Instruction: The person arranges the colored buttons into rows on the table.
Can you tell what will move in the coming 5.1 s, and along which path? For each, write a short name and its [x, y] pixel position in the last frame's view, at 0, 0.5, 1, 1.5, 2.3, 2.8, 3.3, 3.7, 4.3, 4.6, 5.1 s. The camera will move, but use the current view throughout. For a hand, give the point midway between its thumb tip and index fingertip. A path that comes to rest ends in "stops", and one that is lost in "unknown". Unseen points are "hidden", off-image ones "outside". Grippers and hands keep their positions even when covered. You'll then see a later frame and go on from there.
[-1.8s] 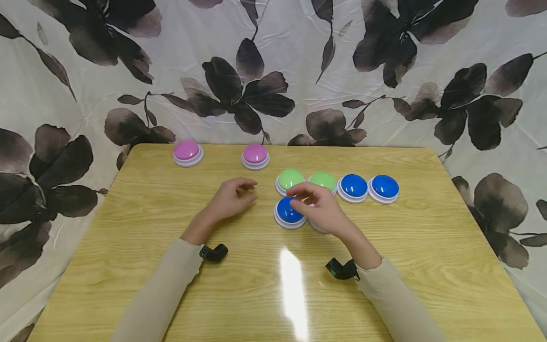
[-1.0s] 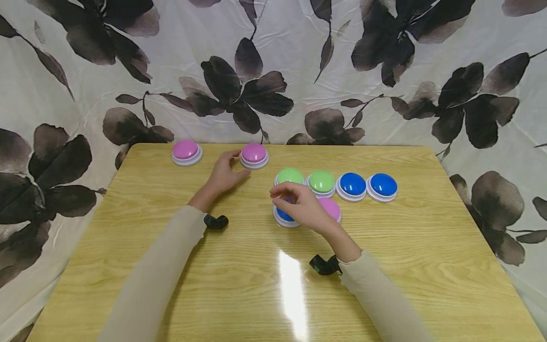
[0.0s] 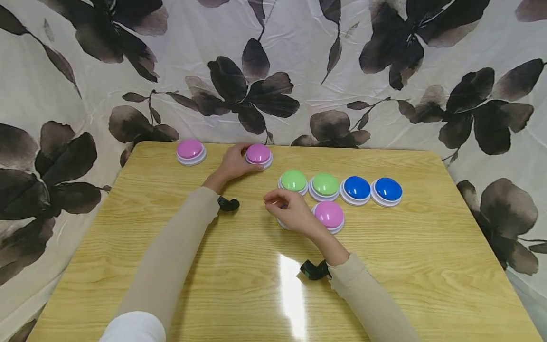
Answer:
pink button with white base: [258, 156] [256, 158] [249, 166] [243, 176] [239, 192] [250, 197] [271, 197] [283, 197] [310, 197] [325, 200] [346, 203]
left hand: [252, 156] [250, 158] [241, 166] [235, 175] [231, 191] [242, 196] [263, 196] [274, 195] [300, 196] [314, 198] [336, 201]
right hand: [258, 202] [261, 202] [254, 199] [248, 189] [242, 191] [245, 197] [263, 195] [276, 196] [302, 196] [317, 199] [339, 203]

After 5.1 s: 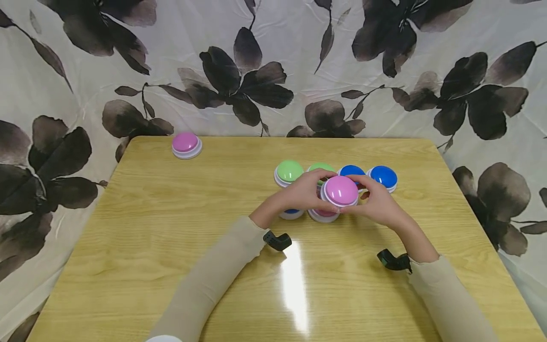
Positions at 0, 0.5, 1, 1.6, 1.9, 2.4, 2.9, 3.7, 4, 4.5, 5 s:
pink button with white base: [340, 192] [356, 197] [361, 200] [361, 203] [360, 205] stops
left hand: [331, 191] [344, 195] [349, 199] [350, 202] [350, 203] [350, 205] [350, 205] [347, 204] [342, 198] [311, 192] [270, 180]
right hand: [334, 192] [348, 197] [353, 200] [352, 204] [353, 205] [353, 206] [353, 205] [351, 205] [351, 198] [335, 183] [306, 180]

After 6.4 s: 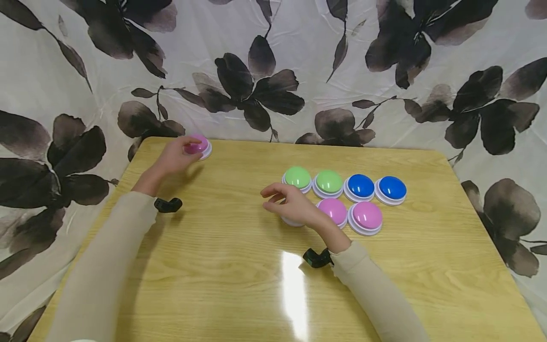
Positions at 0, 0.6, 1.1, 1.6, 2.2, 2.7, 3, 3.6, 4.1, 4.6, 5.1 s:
pink button with white base: [197, 147] [197, 147] [198, 147] [197, 147] [199, 155] [204, 166] [211, 177] [222, 194] [241, 206] [263, 205] [291, 202]
left hand: [194, 149] [187, 141] [190, 144] [191, 146] [193, 155] [199, 166] [206, 177] [216, 194] [234, 205] [254, 205] [282, 203]
right hand: [254, 198] [251, 200] [244, 199] [234, 194] [228, 192] [227, 186] [226, 184] [226, 193] [235, 203] [255, 204] [284, 201]

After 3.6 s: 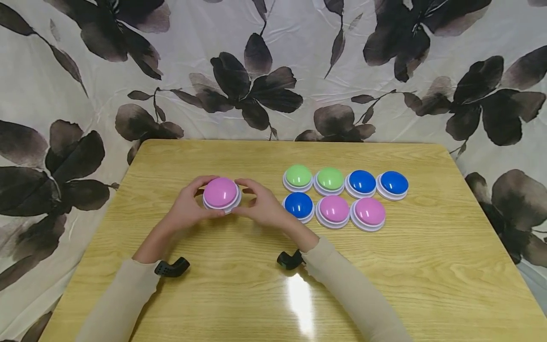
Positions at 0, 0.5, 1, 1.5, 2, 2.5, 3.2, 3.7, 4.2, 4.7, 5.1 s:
pink button with white base: [221, 195] [241, 207] [262, 205] [291, 201] [316, 202] [341, 201] [377, 197] [395, 197] [404, 200] [408, 204] [408, 207]
left hand: [216, 195] [234, 206] [254, 205] [282, 202] [306, 202] [329, 200] [365, 194] [381, 194] [391, 197] [396, 201] [395, 203]
right hand: [226, 194] [235, 204] [255, 204] [284, 200] [309, 202] [334, 201] [369, 197] [387, 197] [395, 198] [400, 203] [400, 207]

